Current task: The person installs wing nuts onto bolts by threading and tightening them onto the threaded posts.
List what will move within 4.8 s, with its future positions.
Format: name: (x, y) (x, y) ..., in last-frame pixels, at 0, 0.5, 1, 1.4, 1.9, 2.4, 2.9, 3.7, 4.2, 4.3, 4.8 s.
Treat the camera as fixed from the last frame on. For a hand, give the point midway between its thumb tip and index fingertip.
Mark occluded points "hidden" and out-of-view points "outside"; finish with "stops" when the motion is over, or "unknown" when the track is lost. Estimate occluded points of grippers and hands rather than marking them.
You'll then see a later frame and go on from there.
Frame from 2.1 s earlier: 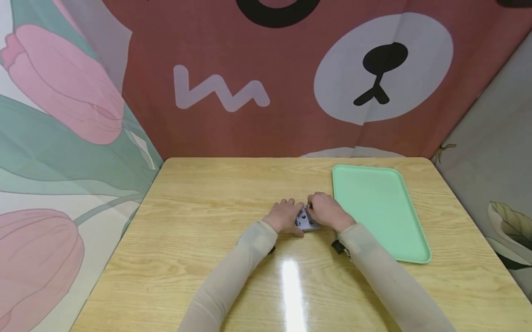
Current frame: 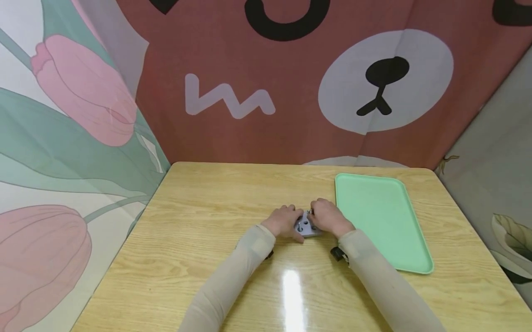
right hand: (313, 215) (312, 214) (311, 212) (313, 214) (314, 214) (309, 214) (312, 216) (313, 215) (313, 214) (315, 211) (351, 216)

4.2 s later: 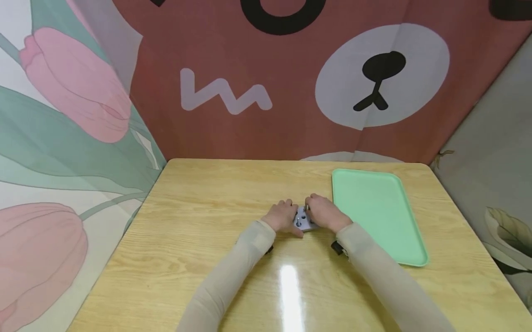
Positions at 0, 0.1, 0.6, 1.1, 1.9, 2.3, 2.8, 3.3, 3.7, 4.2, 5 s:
metal wing nut: hidden hidden (345, 219) (343, 217) (339, 209) (309, 210) (298, 215) (300, 215) (301, 216) (305, 218) (300, 214)
right hand: (310, 209) (312, 206) (348, 211) (347, 222) (338, 213) (310, 213) (300, 217) stops

